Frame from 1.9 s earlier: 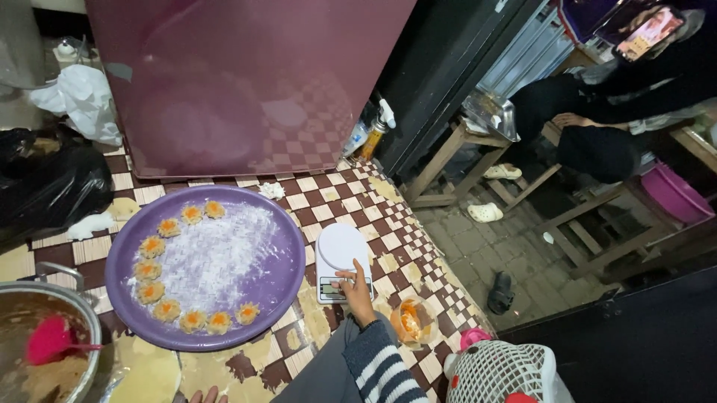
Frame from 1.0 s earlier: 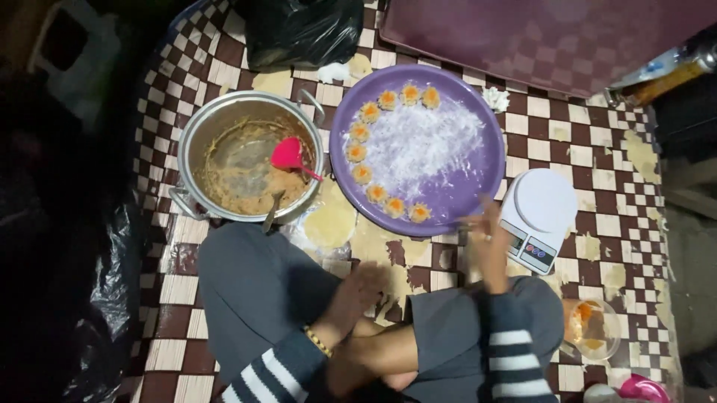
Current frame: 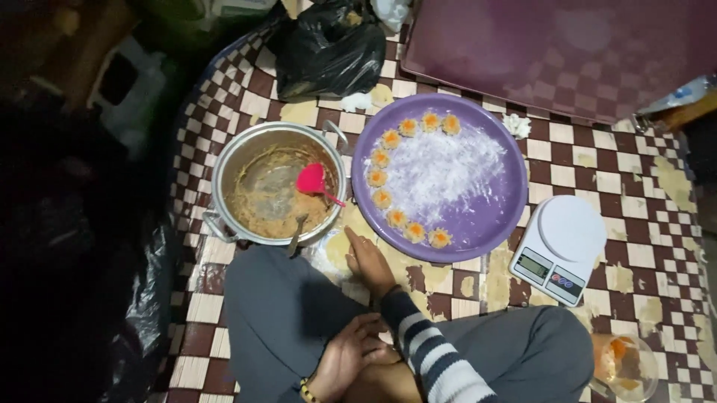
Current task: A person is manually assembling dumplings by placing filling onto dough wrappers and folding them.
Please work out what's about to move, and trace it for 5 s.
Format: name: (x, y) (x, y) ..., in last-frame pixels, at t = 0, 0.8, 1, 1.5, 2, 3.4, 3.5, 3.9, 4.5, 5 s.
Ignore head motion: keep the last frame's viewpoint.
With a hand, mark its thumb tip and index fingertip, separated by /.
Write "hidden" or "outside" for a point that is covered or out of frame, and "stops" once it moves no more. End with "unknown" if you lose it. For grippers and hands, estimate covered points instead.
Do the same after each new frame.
round dough wrapper: (337, 250) (340, 249) (340, 249) (391, 263) (397, 288) (416, 297) (415, 298) (412, 303) (419, 303) (420, 303)
left hand: (356, 321)/(378, 315) (357, 315)/(379, 309) (357, 314)/(379, 309) (353, 282)/(357, 260) (392, 273)/(411, 249) (405, 277)/(434, 256) (405, 277)/(433, 255) (406, 281)/(431, 256) (417, 292)/(434, 260) (417, 293)/(433, 261)
right hand: (350, 254)/(347, 227) (353, 259)/(341, 228) (352, 253)/(344, 226) (392, 271)/(399, 233) (401, 340)/(425, 269) (419, 323)/(430, 271) (419, 322)/(430, 270) (425, 320)/(430, 272) (424, 329)/(440, 271) (427, 328)/(440, 275)

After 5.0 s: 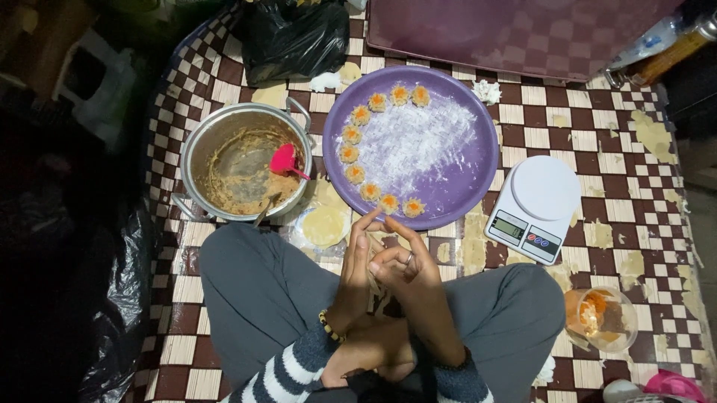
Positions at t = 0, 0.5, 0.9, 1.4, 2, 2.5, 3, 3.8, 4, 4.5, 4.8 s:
round dough wrapper: (375, 253) (377, 252) (379, 252) (380, 252) (379, 252) (380, 251) (382, 246) (401, 254) (391, 246) stops
left hand: (362, 238)/(381, 210) (363, 237)/(381, 208) (366, 236)/(383, 209) (366, 236)/(384, 208) (366, 235)/(386, 207) (367, 236)/(386, 206) (384, 240)/(381, 212) (378, 249)/(391, 256) (381, 255)/(385, 256) (384, 261)/(387, 259) (387, 263)/(384, 260)
right hand: (374, 270)/(386, 221) (376, 269)/(387, 223) (377, 272)/(389, 222) (382, 268)/(383, 224) (381, 263)/(382, 224) (381, 264)/(381, 223) (399, 260)/(426, 216) (410, 267)/(428, 228) (394, 279)/(414, 242) (396, 277)/(421, 230) (408, 271)/(428, 229)

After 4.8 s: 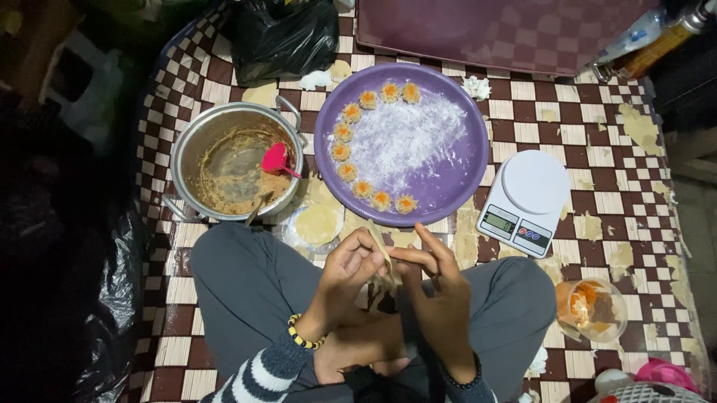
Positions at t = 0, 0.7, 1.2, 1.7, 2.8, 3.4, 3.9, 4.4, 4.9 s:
round dough wrapper: (382, 247) (385, 248) (386, 249) (382, 244) (387, 246) (391, 252) (390, 254) (383, 259) (393, 273)
round dough wrapper: hidden hidden hidden hidden hidden (385, 250) (383, 254) (381, 259) (380, 264)
left hand: (380, 259)/(377, 256) (389, 271)/(384, 263) (387, 270)/(384, 262) (386, 270)/(386, 264) (394, 268)/(384, 257) (377, 265)/(378, 244) (367, 255)/(379, 249) (379, 267)/(378, 262) (375, 284)/(386, 265)
right hand: (401, 267)/(420, 224) (396, 272)/(432, 219) (396, 271)/(432, 219) (391, 275)/(426, 218) (403, 265)/(427, 217) (412, 254)/(426, 215) (413, 257)/(421, 222) (393, 277)/(404, 242) (377, 280)/(396, 235)

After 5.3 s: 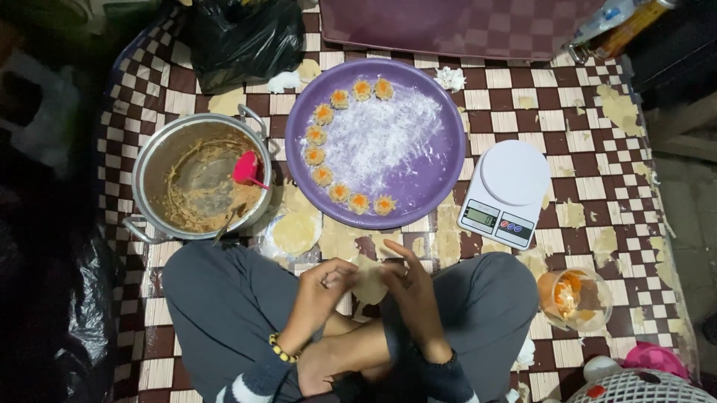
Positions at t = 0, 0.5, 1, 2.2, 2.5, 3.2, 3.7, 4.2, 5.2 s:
round dough wrapper: (369, 280) (383, 253) (419, 251) (296, 265) (265, 269) (179, 286) (197, 270) (190, 256) (173, 249)
round dough wrapper: (361, 276) (339, 253) (299, 225) (290, 222) stops
metal fork: (227, 224) (227, 224) (227, 224) (227, 224) (227, 224) (217, 202) (212, 182) (204, 172) (215, 163)
left hand: (354, 281)/(358, 273) (312, 256)/(314, 252) (290, 223)/(291, 210) (254, 239)/(306, 208) (224, 253)/(269, 221) (163, 284)/(182, 252) (188, 267)/(190, 235) (177, 255)/(184, 225) (155, 246)/(175, 228)
right hand: (381, 277)/(384, 244) (414, 258)/(413, 236) (436, 258)/(437, 235) (331, 258)/(347, 214) (304, 259)/(313, 218) (219, 197)/(210, 192) (182, 164)/(189, 160) (186, 157)/(207, 164) (203, 138)/(222, 147)

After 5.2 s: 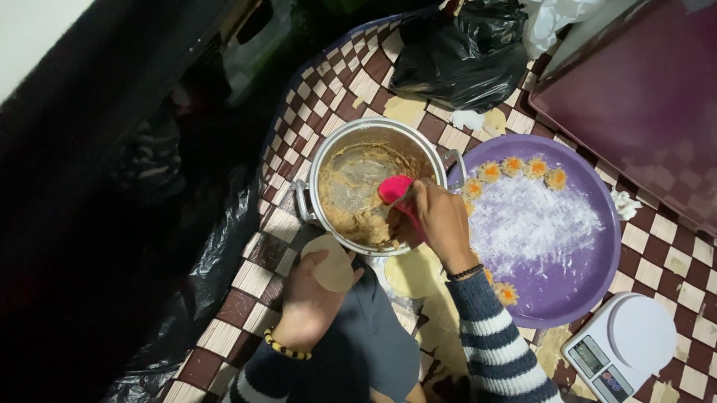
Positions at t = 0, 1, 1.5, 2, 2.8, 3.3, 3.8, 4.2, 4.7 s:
round dough wrapper: (328, 263) (332, 244) (338, 270) (436, 336) (462, 354) (491, 362) (506, 385) (511, 402) outside
metal fork: (399, 201) (403, 200) (465, 224) (474, 329) (493, 393) outside outside outside outside
left hand: (321, 255)/(334, 241) (357, 257)/(338, 239) (328, 262)/(357, 231) (411, 309)/(449, 293) (414, 314)/(487, 320) (456, 332)/(502, 336) (481, 357)/(515, 328) (476, 364)/(522, 339) (479, 366)/(532, 359)
right hand: (419, 184)/(421, 196) (422, 184)/(418, 205) (532, 242)/(502, 228) (507, 390)/(495, 355) outside outside outside outside outside

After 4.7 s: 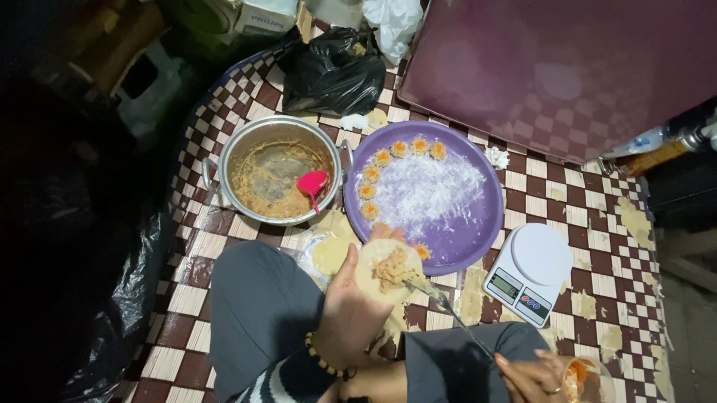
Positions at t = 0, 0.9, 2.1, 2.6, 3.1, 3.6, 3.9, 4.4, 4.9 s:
round dough wrapper: (388, 271) (396, 287) (391, 279) (345, 283) (255, 309) (280, 270) (336, 264) (396, 290) (466, 300)
metal fork: (456, 318) (477, 312) (463, 309) (428, 247) (304, 206) (316, 213) (313, 220) stops
left hand: (354, 248)/(390, 230) (377, 263)/(415, 253) (371, 260)/(409, 247) (325, 272)/(357, 251) (223, 299)/(258, 270) (245, 260)/(282, 230) (298, 249)/(338, 222) (373, 267)/(409, 253) (411, 285)/(443, 279)
right hand: (504, 370)/(502, 364) (545, 365)/(535, 355) (527, 343)/(506, 332) (467, 293)/(464, 276) (299, 205)/(298, 205) (335, 210)/(315, 190) (380, 249)/(363, 250) (417, 286)/(411, 290) (496, 306)/(483, 295)

